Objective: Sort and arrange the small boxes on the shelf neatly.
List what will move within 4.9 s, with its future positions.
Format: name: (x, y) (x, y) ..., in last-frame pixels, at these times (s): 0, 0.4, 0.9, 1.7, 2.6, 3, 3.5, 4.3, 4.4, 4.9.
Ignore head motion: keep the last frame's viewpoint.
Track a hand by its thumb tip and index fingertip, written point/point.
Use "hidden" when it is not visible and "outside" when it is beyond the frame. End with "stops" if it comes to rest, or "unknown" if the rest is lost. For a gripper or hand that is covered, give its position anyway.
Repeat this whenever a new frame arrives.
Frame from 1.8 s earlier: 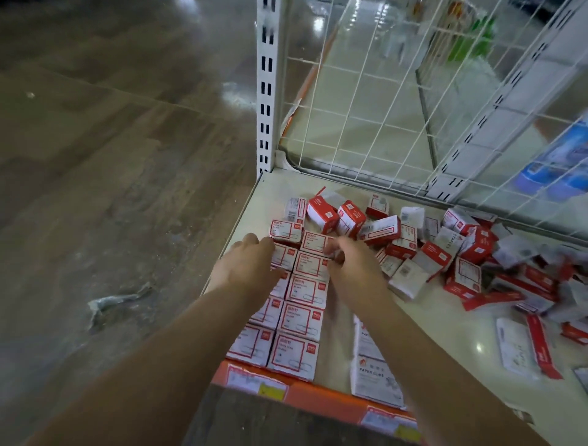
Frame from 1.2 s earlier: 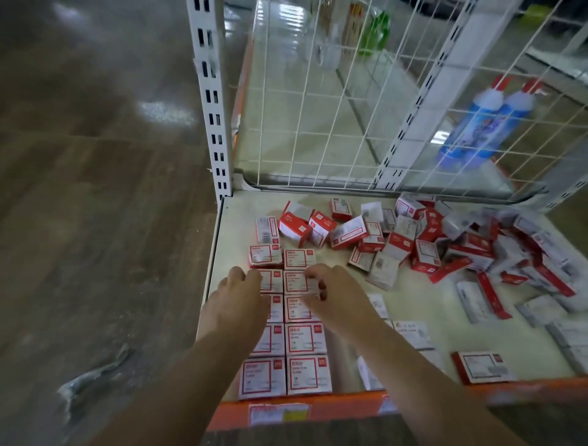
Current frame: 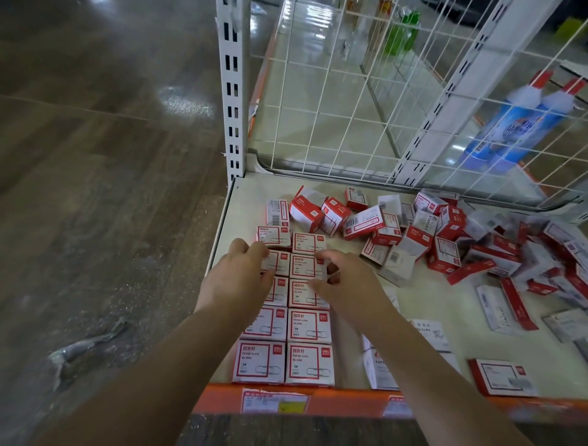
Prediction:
red and white paper clip box: (334, 216) (334, 216) (334, 216) (334, 216) (334, 216) (334, 216) (333, 216) (351, 241) (346, 257) (351, 277)
left hand: (278, 259)/(271, 236) (278, 258)/(269, 240) (274, 237)/(268, 208) (275, 237)/(281, 218) (267, 243)/(272, 216) (309, 253)/(314, 229) (313, 252)/(318, 233) (327, 270)/(322, 246) (338, 273)/(336, 257) (335, 281)/(341, 289)
right hand: (306, 277)/(307, 251) (306, 277)/(306, 252) (312, 248)/(317, 227) (305, 247)/(308, 229) (325, 250)/(323, 233) (353, 232)/(349, 218) (337, 216)/(343, 208) (368, 237)/(364, 223) (363, 248)/(361, 237) (371, 279)/(367, 250)

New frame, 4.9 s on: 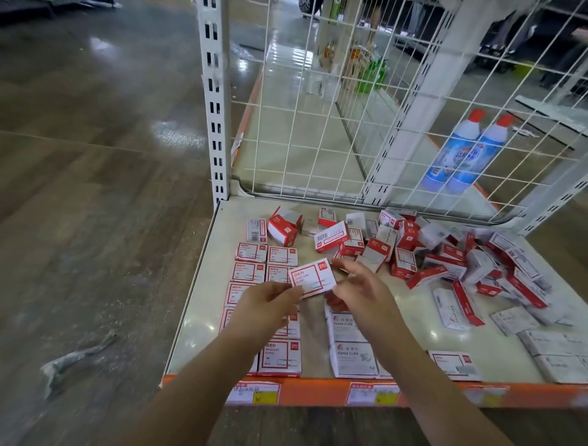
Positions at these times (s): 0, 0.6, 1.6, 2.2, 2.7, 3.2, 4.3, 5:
red and white paper clip box: (312, 278) (305, 293) (280, 306) (246, 334) (244, 337) (243, 344) (240, 347) (237, 353)
left hand: (300, 282)/(305, 288) (290, 295)/(292, 274) (246, 290)/(249, 267) (222, 302)/(232, 286) (234, 315)/(240, 294) (258, 346)/(261, 300) (252, 355)/(262, 312) (262, 278)/(262, 260)
right hand: (330, 279)/(326, 255) (315, 300)/(316, 265) (288, 313)/(278, 289) (254, 344)/(246, 308) (258, 342)/(249, 310) (282, 323)/(276, 295) (278, 334)/(272, 301) (301, 279)/(292, 264)

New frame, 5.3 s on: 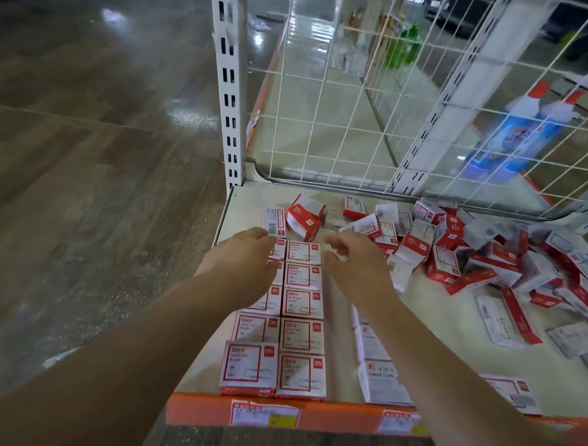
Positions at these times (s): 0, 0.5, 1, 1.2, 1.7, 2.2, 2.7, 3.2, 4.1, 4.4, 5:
red and white paper clip box: (302, 222) (302, 220) (309, 216) (322, 219) (325, 260) (315, 281) (325, 284) (321, 291) (319, 279) (321, 264) (331, 255)
left hand: (284, 251)/(285, 228) (296, 252)/(298, 230) (298, 254)/(296, 231) (296, 250)/(294, 233) (299, 237)/(296, 269) (297, 262)/(306, 264) (303, 276)/(304, 259) (300, 291)/(299, 256) (296, 270)/(293, 248) (275, 262)/(278, 240) (293, 272)/(299, 245)
right hand: (325, 246)/(321, 238) (306, 223)/(312, 222) (321, 215)/(322, 210) (332, 221)/(331, 215) (335, 265)/(333, 254) (327, 291)/(330, 257) (331, 299)/(335, 259) (326, 306)/(328, 265) (322, 292)/(322, 257) (323, 277)/(324, 251) (336, 264)/(333, 243)

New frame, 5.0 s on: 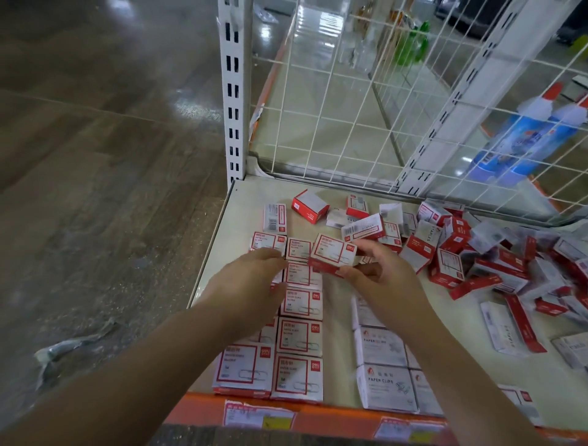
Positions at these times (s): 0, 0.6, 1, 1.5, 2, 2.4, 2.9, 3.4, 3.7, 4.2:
red and white paper clip box: (333, 255) (320, 226) (305, 229) stops
flat red and white staples box: (275, 218) (275, 218) (275, 218) (275, 218) (275, 218) (275, 218) (270, 216) (267, 213) (263, 209) (266, 206)
left hand: (293, 271)/(300, 243) (300, 247)/(304, 225) (299, 247)/(306, 232) (300, 252)/(309, 228) (287, 251)/(299, 223) (270, 240)/(281, 220) (256, 226)/(267, 214) (257, 227)/(267, 217) (255, 229)/(265, 220) (252, 233)/(262, 220)
right hand: (338, 264)/(335, 242) (326, 228)/(327, 214) (312, 229)/(312, 209) (311, 230)/(312, 212) (311, 225)/(311, 203) (284, 206)/(290, 219) (278, 201)/(274, 210) (265, 211)/(265, 210) (264, 206)/(263, 206) (266, 213)/(273, 213)

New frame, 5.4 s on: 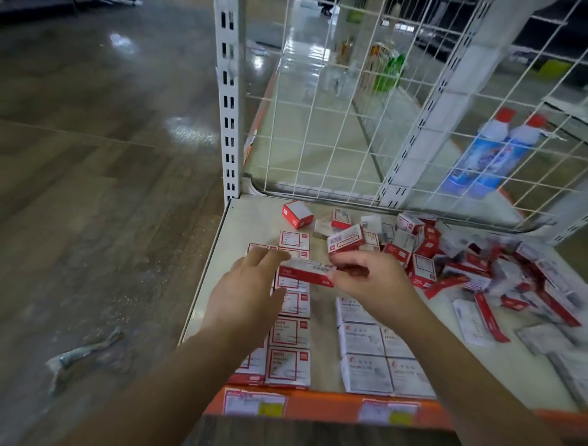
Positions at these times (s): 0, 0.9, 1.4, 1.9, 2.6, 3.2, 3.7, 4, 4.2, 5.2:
flat red and white staples box: (308, 272) (304, 299) (312, 286) (312, 288) (347, 289) (442, 323) (468, 342) (462, 335) (464, 335) (575, 394)
left hand: (291, 271)/(293, 232) (287, 277)/(289, 277) (286, 280)/(288, 272) (281, 288)/(286, 277) (303, 281)/(303, 261) (406, 343)/(408, 320) (423, 359)/(431, 336) (414, 342)/(424, 321) (417, 346)/(425, 325) (516, 396)/(501, 361)
right hand: (327, 270)/(324, 251) (316, 315)/(312, 280) (321, 300)/(319, 269) (326, 296)/(324, 267) (359, 303)/(355, 267) (453, 342)/(447, 309) (478, 361)/(473, 326) (470, 353)/(467, 322) (470, 349)/(467, 321) (552, 392)/(523, 355)

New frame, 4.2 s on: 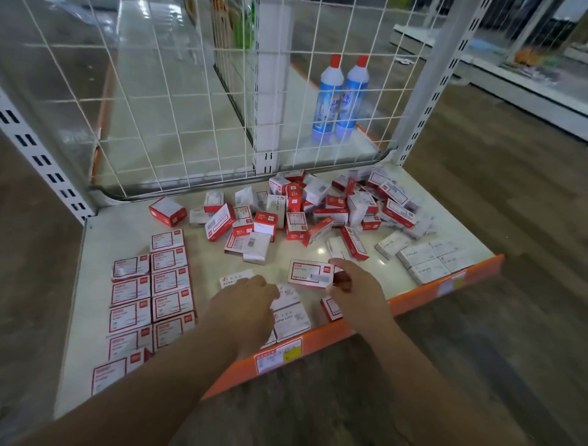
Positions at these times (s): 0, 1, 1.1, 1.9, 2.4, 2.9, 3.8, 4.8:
flat red and white staples box: (311, 274) (400, 282) (398, 283) (389, 291) stops
flat red and white staples box: (354, 243) (354, 243) (354, 243) (354, 243) (354, 243) (353, 241) (362, 266) (370, 278)
left hand: (280, 298)/(289, 276) (368, 299)/(359, 277) (364, 301)/(358, 275) (361, 294)/(355, 273) (362, 288)/(357, 271) (346, 281)/(344, 283) (343, 261)/(337, 262) (355, 270)/(343, 260)
right hand: (329, 279)/(326, 258) (395, 283)/(377, 264) (390, 286)/(373, 269) (371, 284)/(355, 275) (370, 284)/(356, 274) (351, 248)/(364, 253) (372, 279)/(371, 255) (373, 254)/(359, 248)

